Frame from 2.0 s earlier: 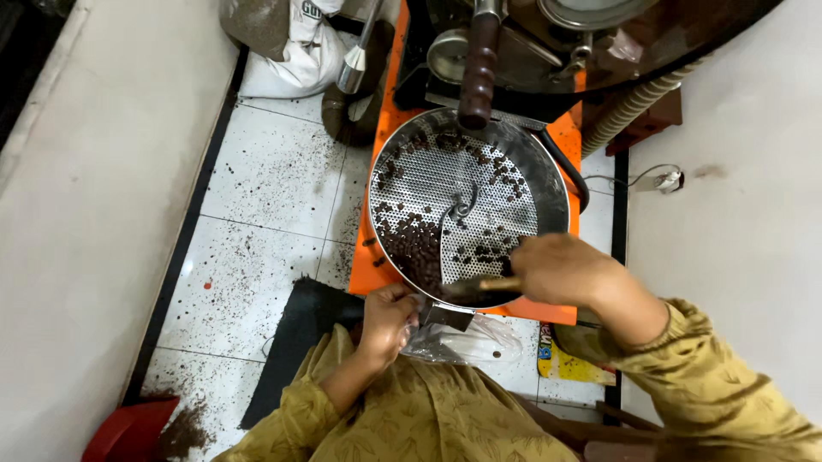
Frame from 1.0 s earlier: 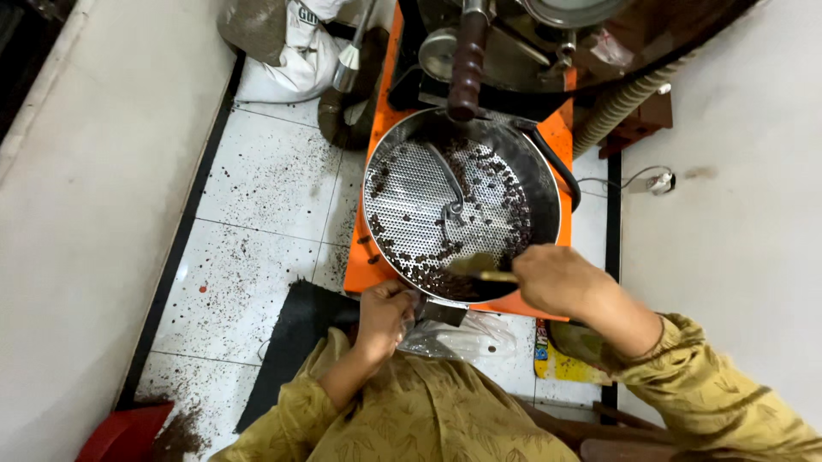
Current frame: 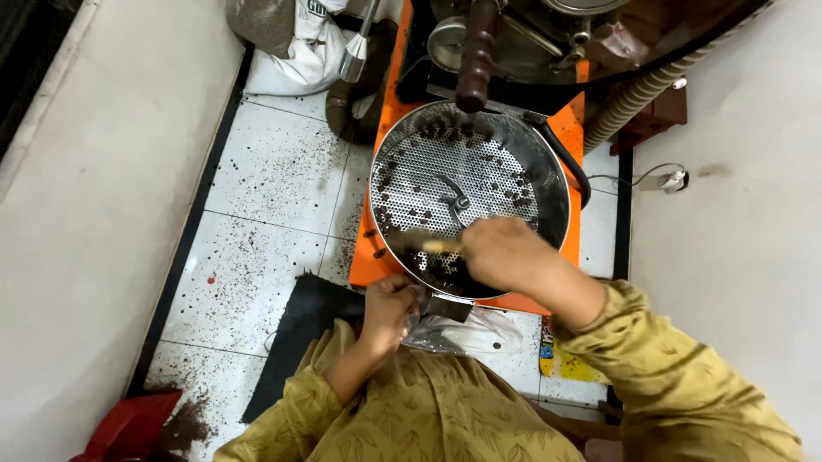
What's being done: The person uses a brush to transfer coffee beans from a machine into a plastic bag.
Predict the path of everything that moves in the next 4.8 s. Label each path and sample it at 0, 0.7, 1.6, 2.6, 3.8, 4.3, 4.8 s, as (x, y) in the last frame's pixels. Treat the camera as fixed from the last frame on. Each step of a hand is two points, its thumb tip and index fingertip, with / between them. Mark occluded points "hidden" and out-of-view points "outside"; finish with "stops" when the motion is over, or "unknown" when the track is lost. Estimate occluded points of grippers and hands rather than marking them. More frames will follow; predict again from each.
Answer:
wooden-handled paint brush: (429, 244) (509, 169) (467, 262) (466, 259) (519, 211) (472, 259) (472, 268)
right hand: (477, 255)/(482, 265) (535, 185)/(527, 187) (502, 258)/(515, 266) (500, 248)/(515, 258) (556, 214)/(563, 219) (509, 261)/(499, 267) (503, 275)/(513, 277)

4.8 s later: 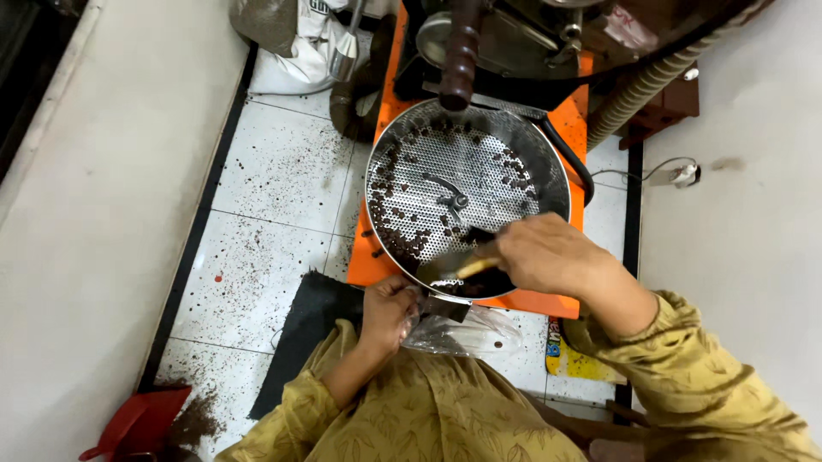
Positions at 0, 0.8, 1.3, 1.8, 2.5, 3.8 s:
wooden-handled paint brush: (465, 266) (519, 214) (469, 272) (472, 278) (513, 175) (504, 190)
left hand: (414, 290)/(419, 289) (411, 293)/(417, 289) (413, 291)/(420, 287) (413, 290)/(420, 286) (414, 296)/(416, 305) (417, 295)/(418, 304)
right hand: (496, 273)/(507, 275) (560, 233)/(566, 238) (515, 265)/(508, 281) (524, 279)/(497, 284) (547, 192)/(553, 195) (535, 203)/(541, 210)

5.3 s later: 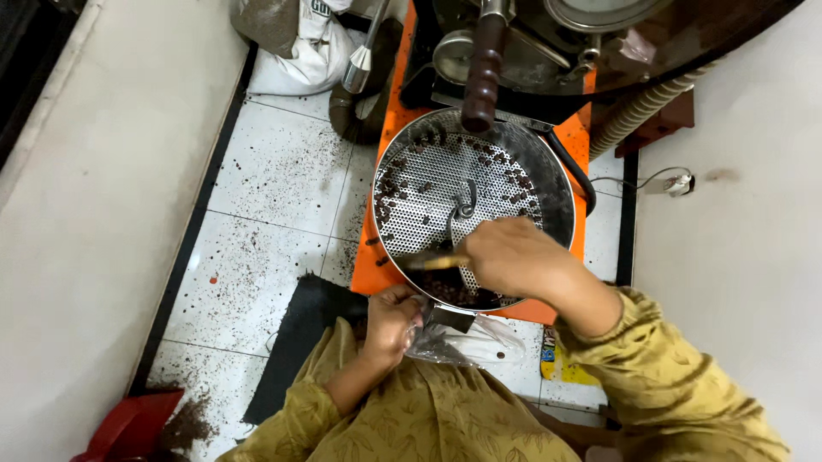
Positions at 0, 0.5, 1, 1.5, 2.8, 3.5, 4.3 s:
wooden-handled paint brush: (437, 262) (508, 180) (471, 271) (519, 214) (417, 197) (474, 282) (441, 249)
right hand: (475, 267)/(486, 278) (539, 203)/(541, 211) (524, 293)/(527, 299) (547, 234)/(549, 246) (461, 202)/(464, 209) (526, 285)/(531, 303) (486, 267)/(476, 278)

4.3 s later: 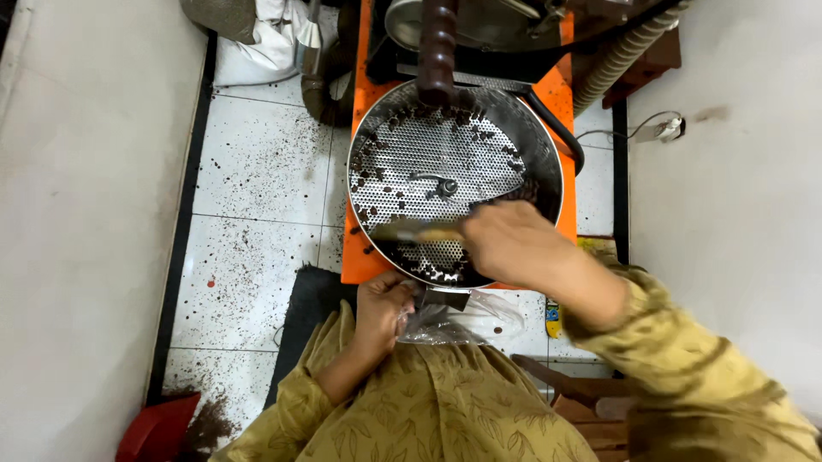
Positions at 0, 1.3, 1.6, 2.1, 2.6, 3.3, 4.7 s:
wooden-handled paint brush: (425, 232) (530, 205) (491, 250) (445, 248) (423, 126) (495, 139) (494, 245)
right hand: (473, 245)/(466, 257) (576, 234)/(574, 243) (552, 255)/(557, 281) (499, 261)/(504, 282) (463, 151)/(468, 160) (520, 156)/(524, 166) (559, 243)/(563, 267)

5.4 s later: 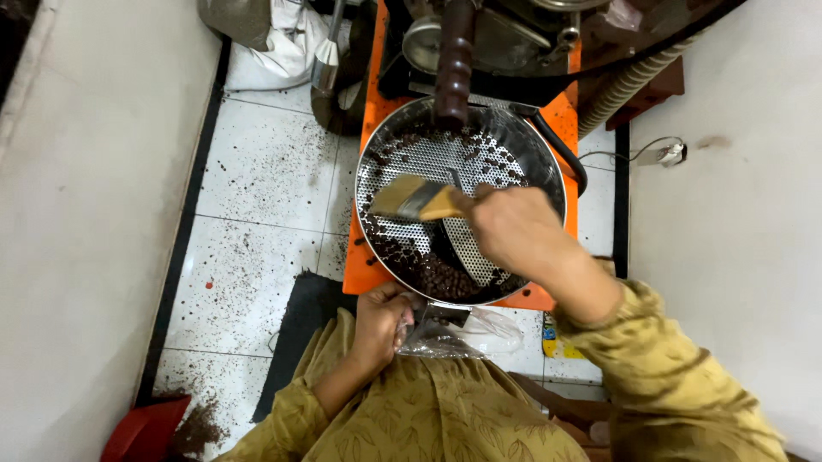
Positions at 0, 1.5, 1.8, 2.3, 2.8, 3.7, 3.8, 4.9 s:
wooden-handled paint brush: (426, 200) (439, 256) (444, 258) (429, 153) (516, 219) (436, 252) (422, 250) (512, 255)
right hand: (481, 219)/(458, 207) (495, 265)/(501, 285) (513, 268)/(514, 280) (484, 158)/(477, 158) (557, 238)/(561, 246) (475, 261)/(491, 277) (466, 259)/(479, 271) (558, 249)/(571, 254)

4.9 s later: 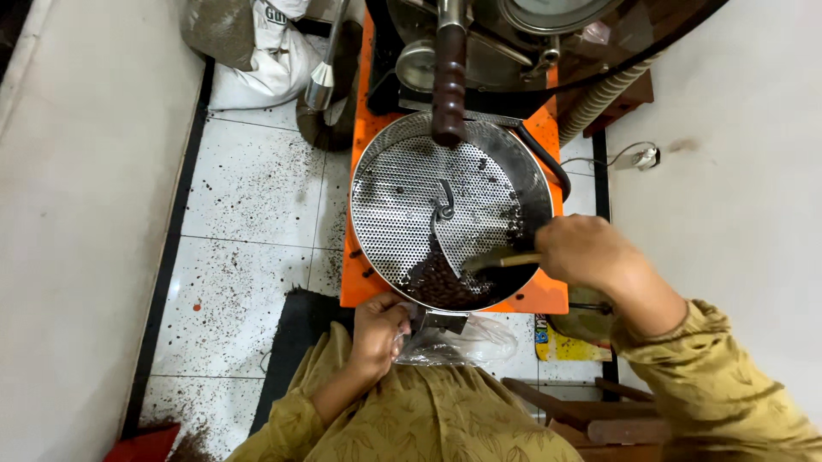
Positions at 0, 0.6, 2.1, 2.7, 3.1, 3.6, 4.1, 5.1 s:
wooden-handled paint brush: (502, 261) (433, 192) (425, 265) (484, 174) (485, 271) (454, 287) (421, 249) (475, 219)
right hand: (546, 253)/(558, 257) (498, 207)/(455, 186) (468, 265)/(468, 266) (519, 195)/(524, 202) (527, 256)/(536, 277) (481, 283)/(497, 294) (465, 258)/(477, 266) (520, 238)/(524, 246)

